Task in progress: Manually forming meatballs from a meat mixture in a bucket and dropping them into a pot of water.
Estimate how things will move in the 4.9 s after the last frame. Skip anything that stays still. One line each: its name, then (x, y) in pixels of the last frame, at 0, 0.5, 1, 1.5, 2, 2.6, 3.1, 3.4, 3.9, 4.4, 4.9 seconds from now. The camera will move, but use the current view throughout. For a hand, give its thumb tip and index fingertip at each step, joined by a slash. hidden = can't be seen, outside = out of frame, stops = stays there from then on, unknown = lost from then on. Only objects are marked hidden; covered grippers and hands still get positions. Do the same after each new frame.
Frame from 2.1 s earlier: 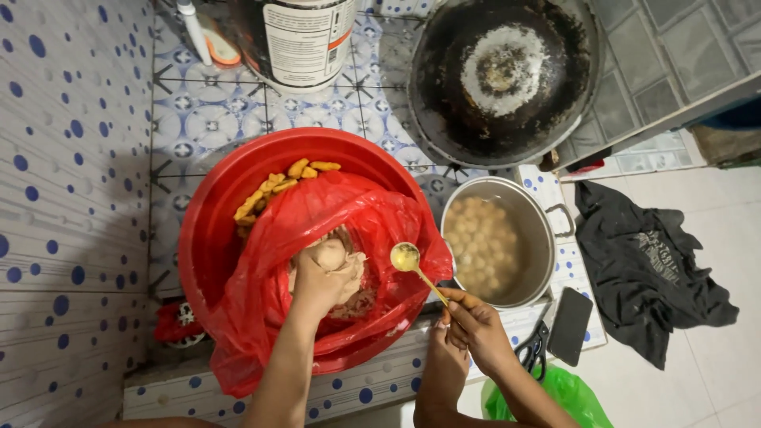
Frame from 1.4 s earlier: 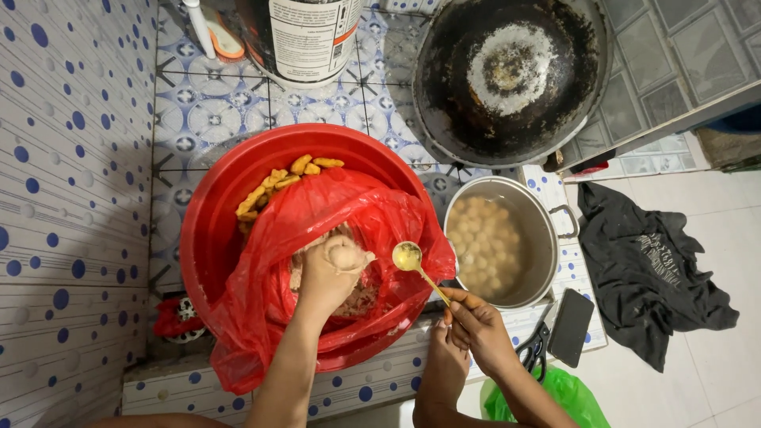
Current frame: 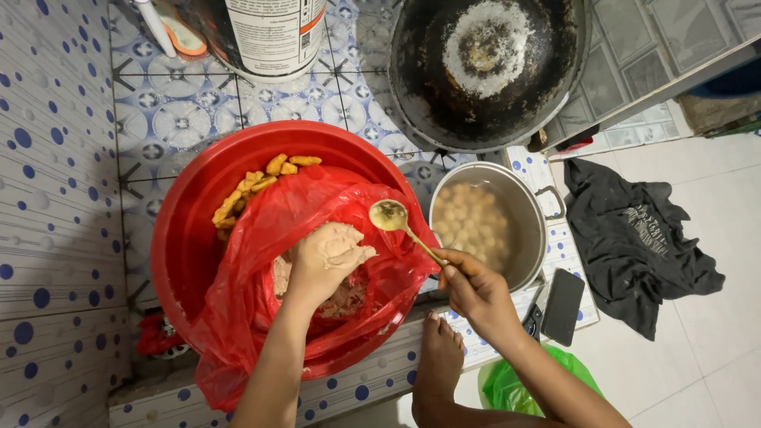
gold metal spoon: (411, 234) (380, 245) (394, 240) (381, 250) (392, 266) (509, 216) (522, 223) (541, 226) (513, 240) (505, 219) (417, 252)
pale meatball: (335, 248) (339, 251) (341, 252) (343, 253) (369, 249) hidden hidden hidden hidden hidden hidden
left hand: (371, 255)/(361, 243) (366, 254)/(353, 257) (375, 254)/(368, 253) (363, 260)/(360, 258) (343, 262)/(347, 262) (325, 272)/(322, 269) (328, 279)/(320, 258) (326, 288)/(320, 276) (321, 267)/(325, 253) (310, 247)/(306, 235) (291, 247)/(271, 240)
right hand: (452, 270)/(437, 252) (424, 293)/(409, 264) (435, 288)/(420, 261) (428, 298)/(410, 270) (429, 284)/(418, 278) (514, 241)/(512, 225) (533, 246)/(527, 237) (556, 251)/(550, 240) (529, 261)/(521, 253) (524, 247)/(517, 233) (452, 282)/(439, 267)

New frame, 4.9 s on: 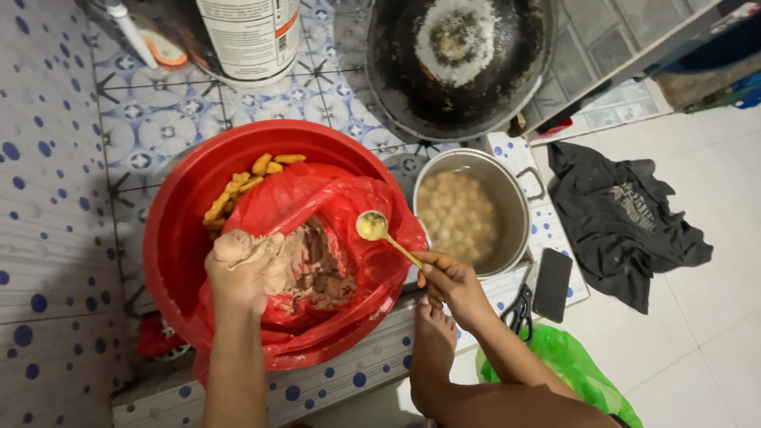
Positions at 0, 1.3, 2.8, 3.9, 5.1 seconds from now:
gold metal spoon: (394, 243) (395, 243) (396, 243) (341, 243) (468, 212)
pale meatball: (232, 247) hidden hidden (310, 255) (453, 194)
left hand: (271, 246)/(252, 239) (295, 239)/(293, 239) (327, 247)/(321, 246) (338, 265)/(326, 255) (311, 261)/(310, 263)
right hand: (428, 269)/(416, 255) (426, 269)/(416, 255) (426, 267)/(416, 255) (392, 273)/(370, 257) (483, 233)/(478, 224)

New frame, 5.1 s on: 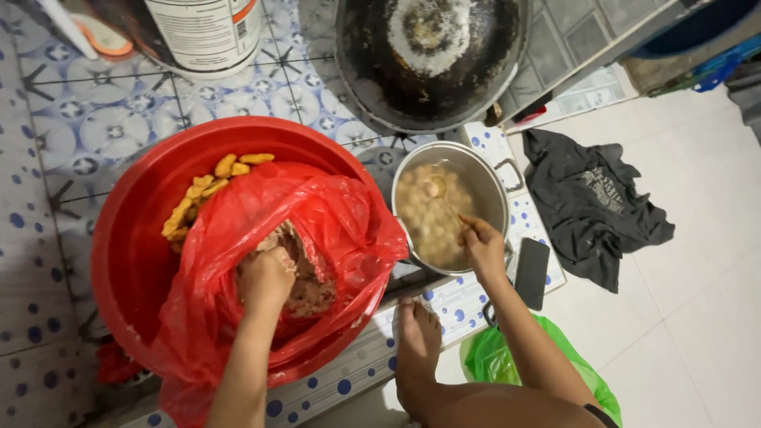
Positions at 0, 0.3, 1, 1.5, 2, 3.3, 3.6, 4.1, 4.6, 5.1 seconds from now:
gold metal spoon: (449, 206) (458, 192) (470, 189) (371, 242) (356, 255) (363, 252) (362, 253) (362, 254) (362, 253) (363, 246)
left hand: (288, 263)/(287, 266) (289, 268)/(287, 269) (298, 281)/(288, 278) (288, 252)/(282, 260) (299, 243)/(283, 259) (302, 262)/(297, 255) (289, 256)/(268, 272) (306, 262)/(296, 255) (312, 263)/(300, 253) (300, 254)/(275, 272)
right hand: (466, 227)/(459, 218) (468, 217)/(463, 203) (483, 214)/(478, 202) (403, 258)/(391, 267) (395, 277)/(383, 261) (397, 281)/(384, 266) (396, 282)/(382, 268) (396, 281)/(382, 267) (396, 282)/(382, 266) (397, 276)/(382, 259)

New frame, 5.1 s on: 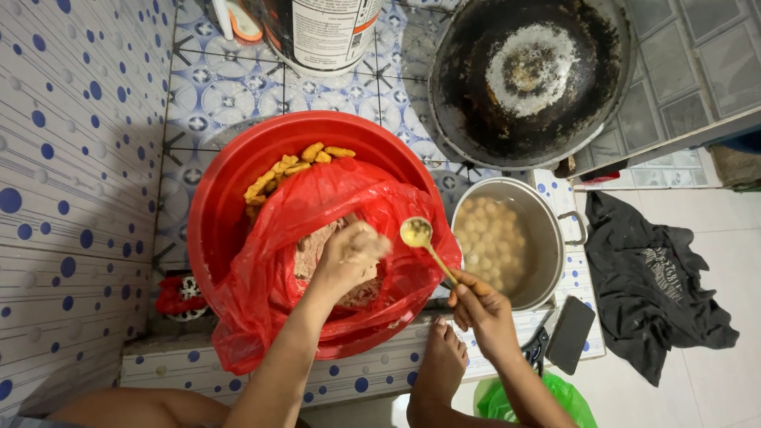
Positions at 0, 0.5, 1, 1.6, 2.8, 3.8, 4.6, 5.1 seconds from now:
gold metal spoon: (434, 254) (405, 244) (395, 258) (485, 246) (399, 293) (429, 272) stops
pale meatball: (366, 246) (368, 248) (364, 249) (470, 224) hidden hidden hidden hidden
left hand: (383, 245)/(358, 255) (387, 258)/(381, 247) (376, 261)/(377, 251) (364, 259)/(360, 262) (390, 259)/(386, 248) (376, 233)/(363, 235) (379, 236)/(353, 245) (376, 245)/(365, 239)
right hand: (460, 290)/(449, 272) (446, 296)/(433, 265) (432, 301)/(418, 275) (511, 275)/(504, 265) (438, 306)/(422, 301) (461, 300)/(450, 289) stops

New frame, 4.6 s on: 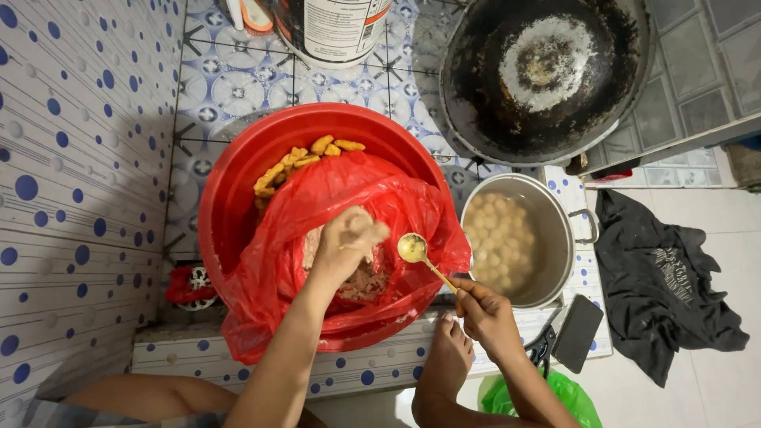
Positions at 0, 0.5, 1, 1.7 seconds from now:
left hand: (386, 227)/(359, 236) (382, 237)/(371, 230) (386, 230)/(379, 227) (389, 233)/(383, 235)

